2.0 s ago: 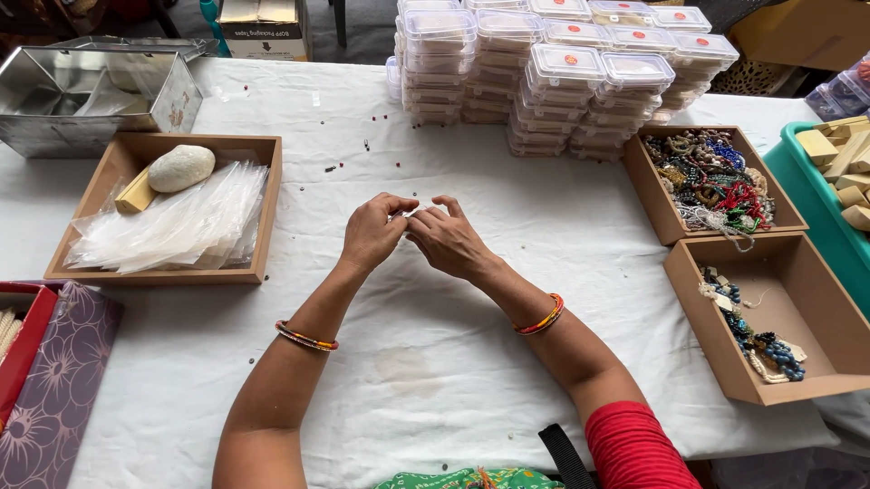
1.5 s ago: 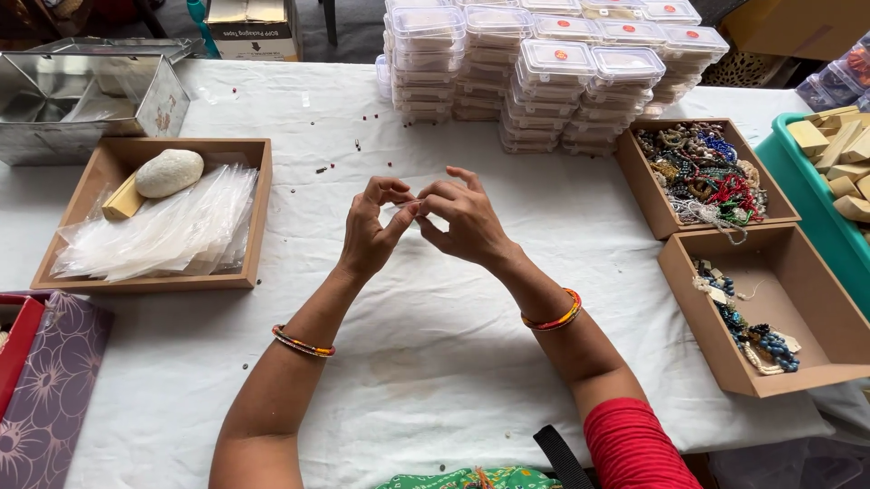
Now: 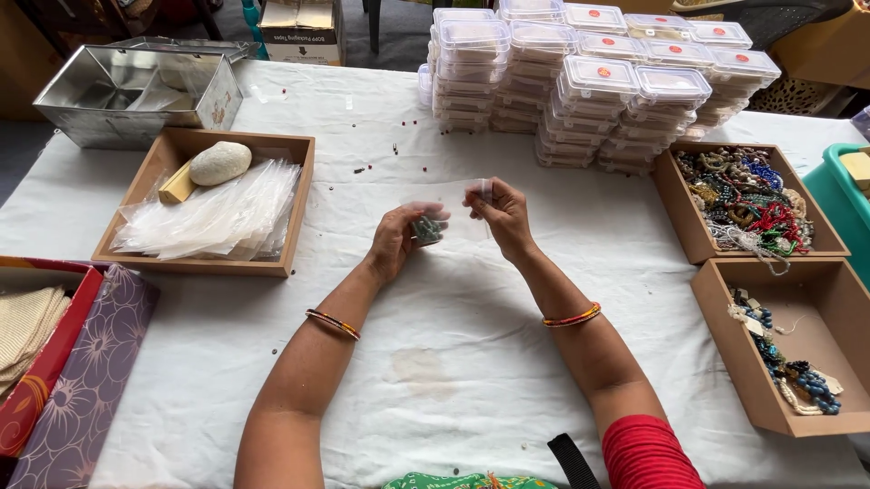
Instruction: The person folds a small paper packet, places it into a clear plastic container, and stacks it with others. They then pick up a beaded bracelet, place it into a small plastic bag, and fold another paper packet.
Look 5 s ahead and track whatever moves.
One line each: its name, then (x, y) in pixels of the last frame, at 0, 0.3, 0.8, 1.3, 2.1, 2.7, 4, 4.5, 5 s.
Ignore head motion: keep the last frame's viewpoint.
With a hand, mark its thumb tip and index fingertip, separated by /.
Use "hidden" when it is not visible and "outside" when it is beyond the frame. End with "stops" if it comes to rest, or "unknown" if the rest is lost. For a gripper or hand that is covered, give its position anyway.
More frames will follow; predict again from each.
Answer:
small clear plastic bag of green beads: (446, 217) (446, 206) (442, 216) (445, 203) (464, 212) (466, 219) (448, 221) (431, 226) (429, 217)
left hand: (419, 210)/(437, 205) (425, 206)/(433, 197) (411, 210)/(422, 205) (430, 219)/(428, 202) (446, 238)/(454, 225) (443, 240)/(454, 232) (427, 219)/(438, 208) (423, 221)/(430, 213) (428, 221)/(433, 204)
right hand: (469, 197)/(468, 193) (469, 200)/(468, 195) (480, 202)/(479, 201) (482, 198)/(480, 183) (478, 194)/(471, 182) (478, 196)/(480, 191) (449, 221)/(453, 209) (437, 232)/(436, 220) (435, 226)/(433, 207)

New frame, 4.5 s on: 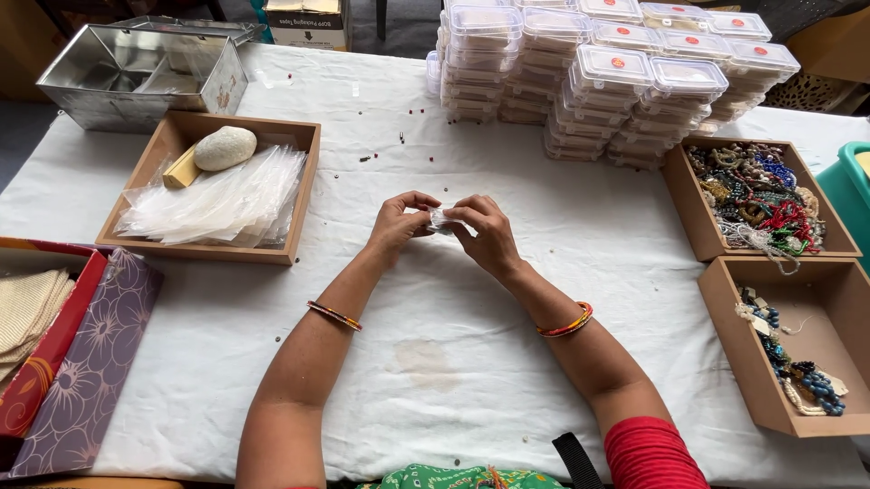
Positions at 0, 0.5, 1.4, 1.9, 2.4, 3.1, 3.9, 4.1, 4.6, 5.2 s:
small clear plastic bag of green beads: (440, 220) (439, 211) (442, 223) (441, 216) (444, 228) (453, 225) (459, 206) (463, 201) hidden hidden
beige woven paper-like packet: hidden hidden hidden hidden outside outside (414, 193) (417, 194) (423, 198) (435, 201)
left hand: (433, 215)/(439, 207) (438, 215)/(443, 198) (440, 205)/(432, 178) (421, 193)/(408, 169) (140, 152)/(111, 130) outside (429, 215)/(418, 199) (417, 219)/(419, 203) (427, 215)/(431, 208) (430, 211)/(431, 205)
right hand: (446, 227)/(446, 214) (445, 220)/(443, 201) (448, 215)/(446, 194) (446, 214)/(443, 200) (445, 228)/(442, 213) (454, 226)/(450, 209) (463, 208)/(462, 193) (466, 204)/(467, 188) (464, 220)/(443, 203) (474, 213)/(456, 201)

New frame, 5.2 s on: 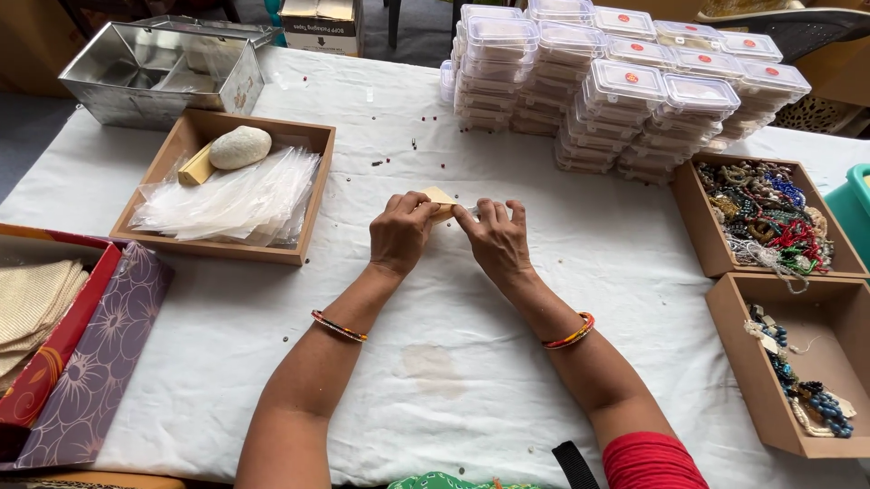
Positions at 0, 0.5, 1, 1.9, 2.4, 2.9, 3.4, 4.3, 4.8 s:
beige woven paper-like packet: (436, 204) (452, 215) (447, 207) (452, 215) (453, 215) (453, 211) (447, 217) (446, 220) (450, 227)
left hand: (431, 213)/(432, 207) (436, 223)/(443, 210) (444, 233)/(455, 219) (445, 241)/(440, 219) (442, 240)/(441, 223) (444, 238)/(444, 224) (440, 236)/(440, 214) (442, 221)/(441, 219) (431, 227)/(437, 225)
right hand: (474, 217)/(458, 205) (451, 236)/(450, 231) (453, 234)/(450, 227) (449, 239)/(451, 221) (447, 239)/(456, 226) (449, 230)/(456, 224) (454, 236)/(455, 220) (451, 232)/(460, 219) (456, 234)/(461, 231)

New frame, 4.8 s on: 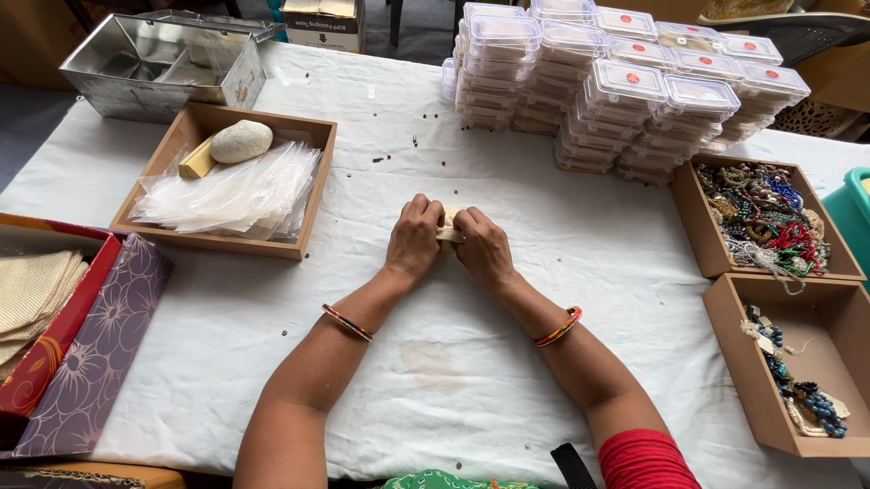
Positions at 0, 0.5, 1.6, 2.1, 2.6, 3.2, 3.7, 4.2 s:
left hand: (431, 222)/(437, 220) (435, 219)/(436, 219) (428, 219)/(428, 221) (436, 227)/(439, 231) (438, 255)/(448, 231) (434, 247)/(440, 211) (450, 231)/(451, 226) (440, 216)/(451, 204)
right hand: (456, 230)/(461, 226) (446, 245)/(447, 216) (459, 234)/(456, 237) (450, 246)/(449, 239) (454, 243)/(456, 236) (449, 250)/(442, 232) (457, 235)/(455, 232) (456, 228)/(456, 213)

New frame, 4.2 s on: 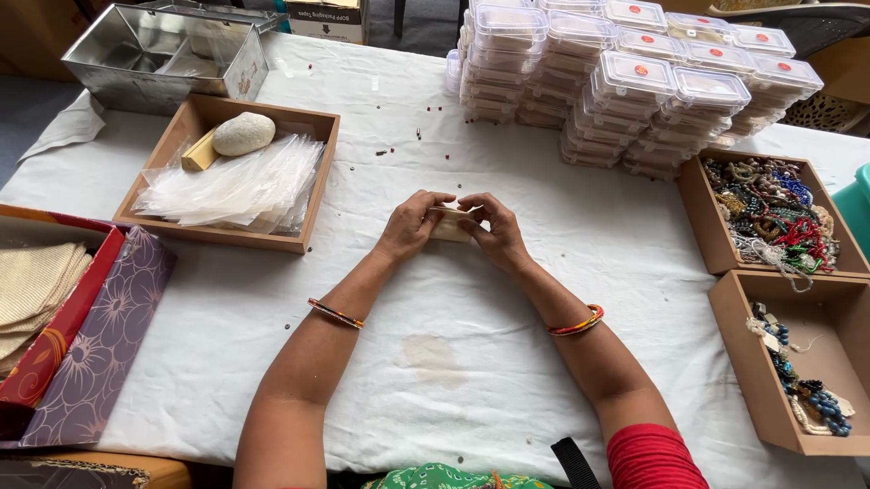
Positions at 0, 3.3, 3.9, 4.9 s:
beige woven paper-like packet: (453, 223) (457, 223) (521, 188) (454, 240)
clear plastic container with red sticker: hidden (57, 313) (449, 208) (461, 226)
left hand: (442, 210)/(453, 198) (122, 308)/(79, 142) (471, 246)/(467, 218) (454, 256)/(445, 240)
right hand: (458, 222)/(459, 206) (457, 226)/(459, 213) (523, 196)/(531, 185) (467, 253)/(461, 249)

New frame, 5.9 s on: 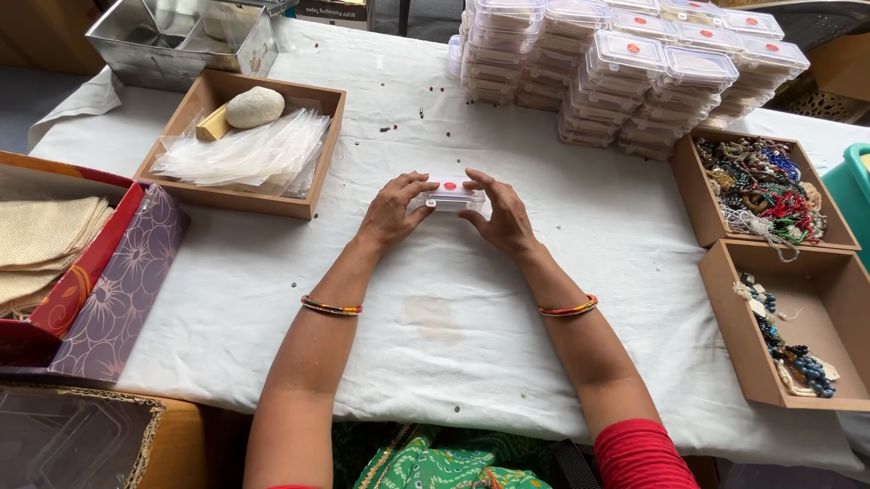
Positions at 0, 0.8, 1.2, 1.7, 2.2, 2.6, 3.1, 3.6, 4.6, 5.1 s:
clear plastic container with red sticker: (450, 196) (447, 196) (476, 176) (451, 194) (506, 140) (522, 118) stops
dark beaded bracelet: hidden hidden hidden hidden hidden hidden hidden (802, 359) (863, 301) (851, 283)
left hand: (433, 211)/(436, 188) (437, 205)/(443, 168) (442, 215)/(436, 163) (436, 212)/(445, 184) (440, 217)/(440, 195) (437, 216)/(437, 199) stops
right hand: (458, 218)/(467, 171) (462, 202)/(462, 184) (487, 195)/(490, 169) (461, 209)/(462, 188) (522, 157)/(521, 142) (538, 132)/(530, 118) (547, 134)/(553, 123) (784, 303)/(807, 292) (852, 268)/outside outside

